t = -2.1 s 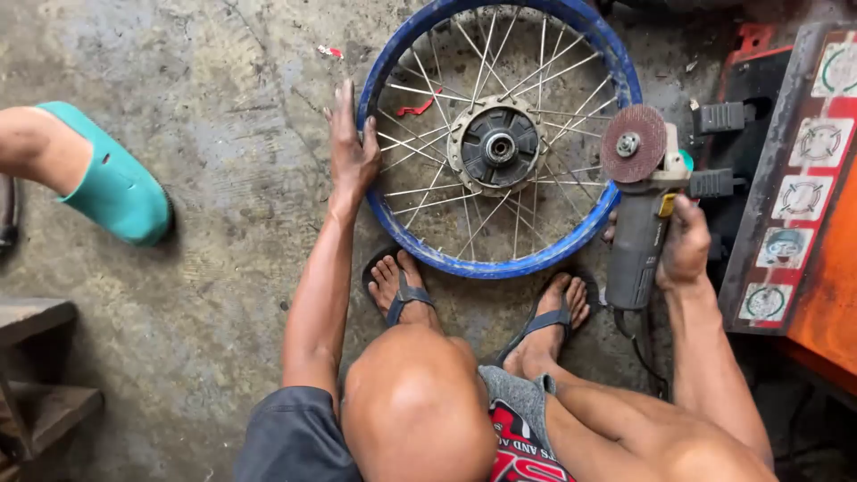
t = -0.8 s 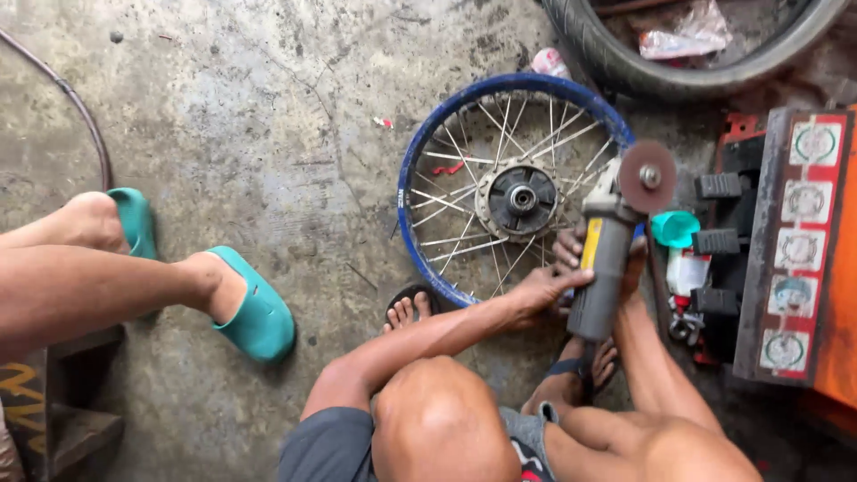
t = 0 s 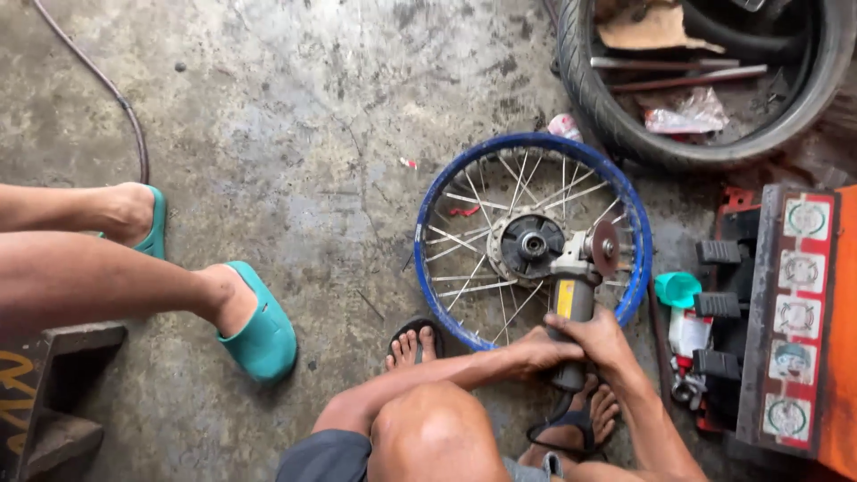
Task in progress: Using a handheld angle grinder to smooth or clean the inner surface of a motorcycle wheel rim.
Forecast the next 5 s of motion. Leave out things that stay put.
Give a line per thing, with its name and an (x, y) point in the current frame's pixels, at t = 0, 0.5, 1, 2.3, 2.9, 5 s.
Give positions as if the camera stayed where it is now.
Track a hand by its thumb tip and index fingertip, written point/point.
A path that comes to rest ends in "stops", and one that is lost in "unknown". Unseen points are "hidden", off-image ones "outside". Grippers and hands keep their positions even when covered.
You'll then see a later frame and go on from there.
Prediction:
grey angle grinder: (576, 292) (637, 287) (608, 276) (633, 264) (619, 265) (625, 252)
blue spoked motorcycle wheel: (532, 246) (532, 246) (532, 246) (550, 248) (552, 253) hidden
left hand: (607, 358)/(590, 349) (616, 365)/(610, 317) (491, 262)/(456, 218) (435, 224)/(428, 219) (441, 238)/(435, 218) unknown
right hand: (544, 318)/(563, 322) (607, 311)/(609, 300) (582, 299)/(590, 295) (614, 295)/(627, 280) (599, 287)/(616, 275) (608, 279)/(618, 270)

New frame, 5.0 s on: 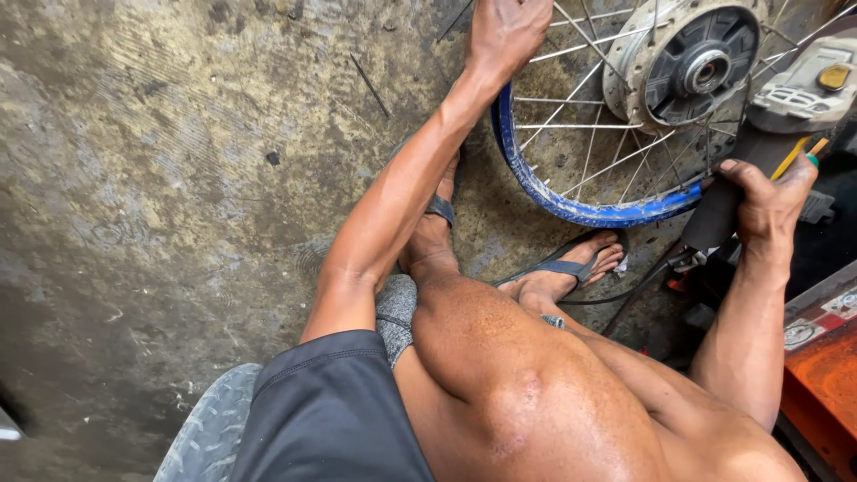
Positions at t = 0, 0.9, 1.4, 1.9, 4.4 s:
grey angle grinder: (777, 134) (776, 124) (779, 125) (777, 139) (813, 139)
right hand: (722, 162)/(742, 153) (722, 158)/(745, 142) (726, 158)/(749, 145) (725, 170)/(744, 157) (751, 172)/(761, 162)

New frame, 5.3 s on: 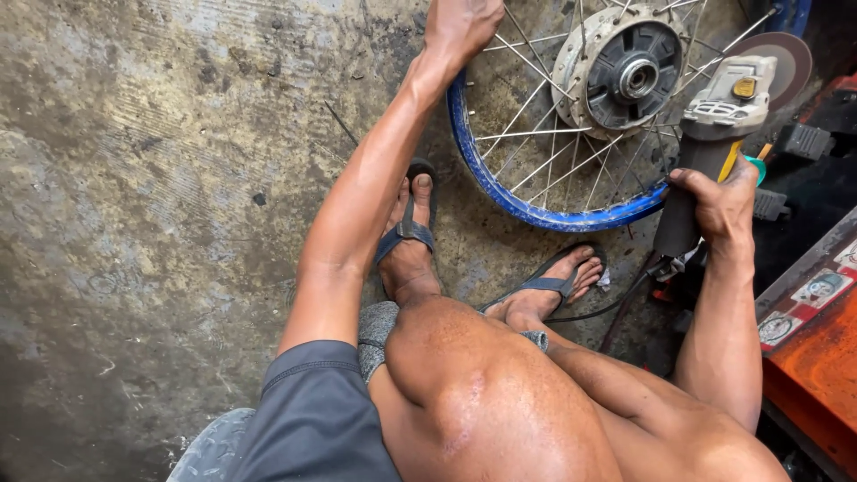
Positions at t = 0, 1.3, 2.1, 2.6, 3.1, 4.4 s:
grey angle grinder: (714, 139) (718, 132) (713, 133) (705, 126) (758, 168) (692, 157)
left hand: outside/(474, 15) outside/(474, 20) outside outside outside (467, 4)/outside
right hand: (673, 171)/(689, 161) (675, 166)/(690, 154) (673, 165)/(689, 155) (666, 159)/(683, 148) (699, 198)/(707, 190) (654, 185)/(670, 167)

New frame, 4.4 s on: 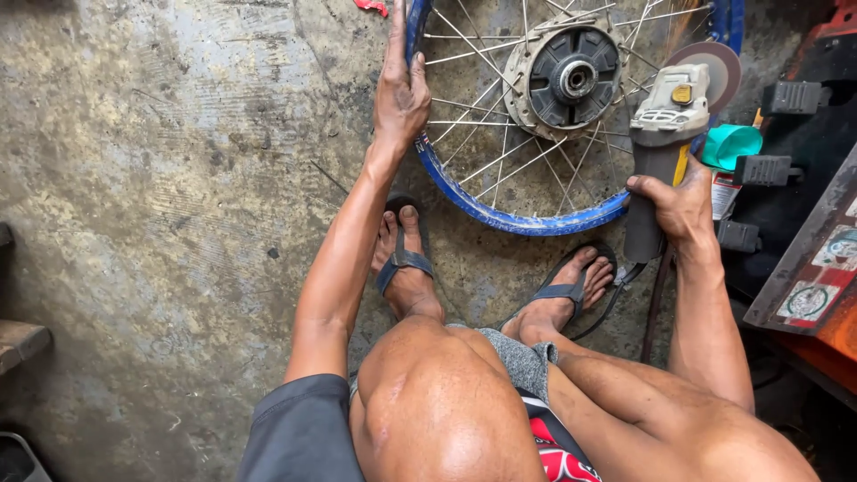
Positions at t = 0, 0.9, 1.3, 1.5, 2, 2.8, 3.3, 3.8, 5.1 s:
grey angle grinder: (663, 142) (664, 127) (662, 130) (660, 131) (661, 132) (703, 146) (669, 149) (669, 146) (660, 140)
left hand: (414, 58)/(395, 9) (420, 58)/(402, 7) (420, 57)/(403, 4) (419, 56)/(402, 2) (420, 57)/(404, 5) (416, 94)/(395, 46) (418, 46)/outside (418, 58)/(406, 12) (420, 63)/(404, 17)
right hand: (631, 177)/(646, 156) (629, 160)/(647, 142) (628, 163)/(646, 146) (625, 163)/(645, 145) (625, 163)/(643, 145) (654, 175)/(679, 157) (634, 178)/(657, 154) (635, 175)/(651, 149) (625, 174)/(641, 155)

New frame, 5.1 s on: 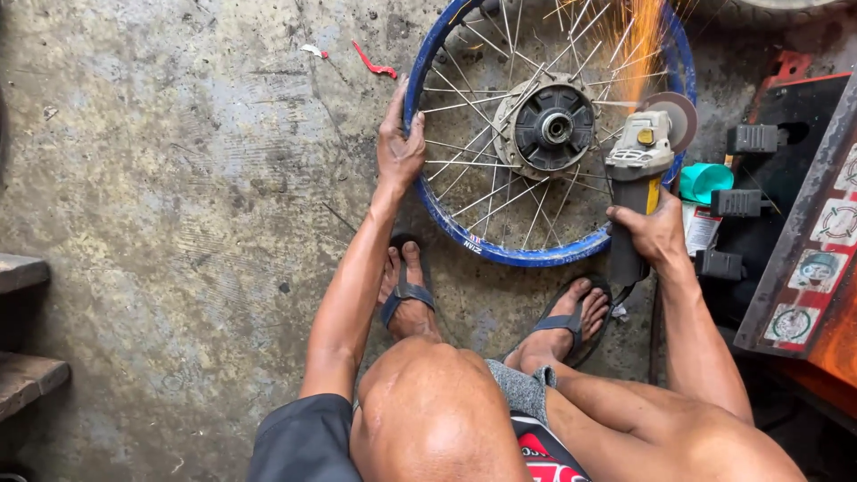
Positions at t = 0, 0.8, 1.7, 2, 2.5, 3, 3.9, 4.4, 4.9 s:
grey angle grinder: (639, 177) (643, 178) (642, 168) (642, 167) (641, 169) (639, 169) (654, 187) (644, 172) (642, 170)
left hand: (419, 115)/(404, 79) (417, 117)/(404, 81) (417, 106)/(402, 69) (418, 107)/(403, 71) (418, 105)/(402, 72) (420, 104)/(403, 71) (413, 141)/(386, 110) (405, 123)/(387, 91) (407, 125)/(390, 94)
right hand: (609, 208)/(623, 191) (613, 208)/(630, 188) (615, 200)/(630, 182) (615, 200)/(631, 182) (614, 199)/(630, 181) (612, 199)/(626, 182) (622, 211)/(642, 189) (617, 202)/(633, 186) (614, 200)/(630, 183)

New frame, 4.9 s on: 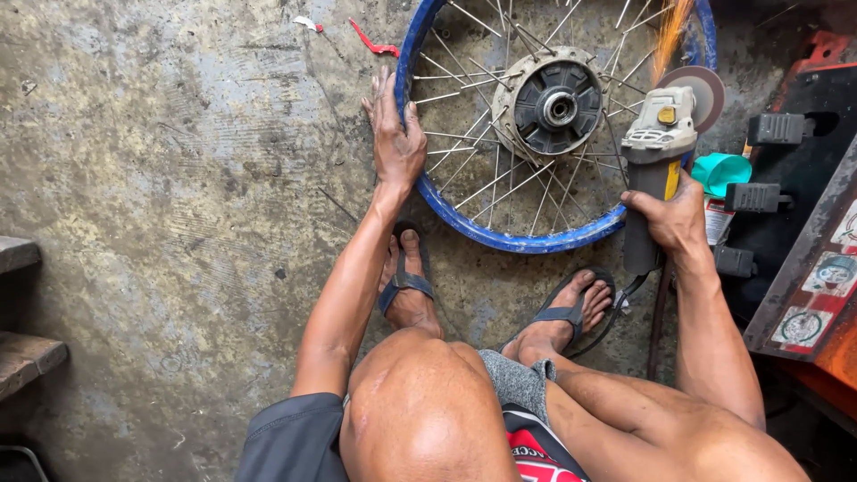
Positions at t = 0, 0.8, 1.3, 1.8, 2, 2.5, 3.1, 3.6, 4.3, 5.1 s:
grey angle grinder: (656, 161) (655, 157) (654, 151) (677, 171) (661, 159) (652, 155) (650, 157) (652, 152) (652, 155) (665, 162)
left hand: (409, 107)/(391, 73) (410, 106)/(392, 74) (410, 106)/(392, 74) (415, 119)/(367, 91) (408, 88)/(382, 59) (404, 91)/(387, 61) (405, 91)/(387, 60) (406, 92)/(389, 58) (406, 94)/(388, 62) (397, 111)/(357, 81)
right hand: (625, 191)/(642, 174) (624, 189)/(641, 171) (623, 185)/(640, 172) (639, 198)/(666, 172) (631, 191)/(652, 169) (624, 191)/(642, 169) (623, 190)/(642, 168) (624, 185)/(643, 164) (624, 189)/(641, 169) (635, 192)/(656, 169)

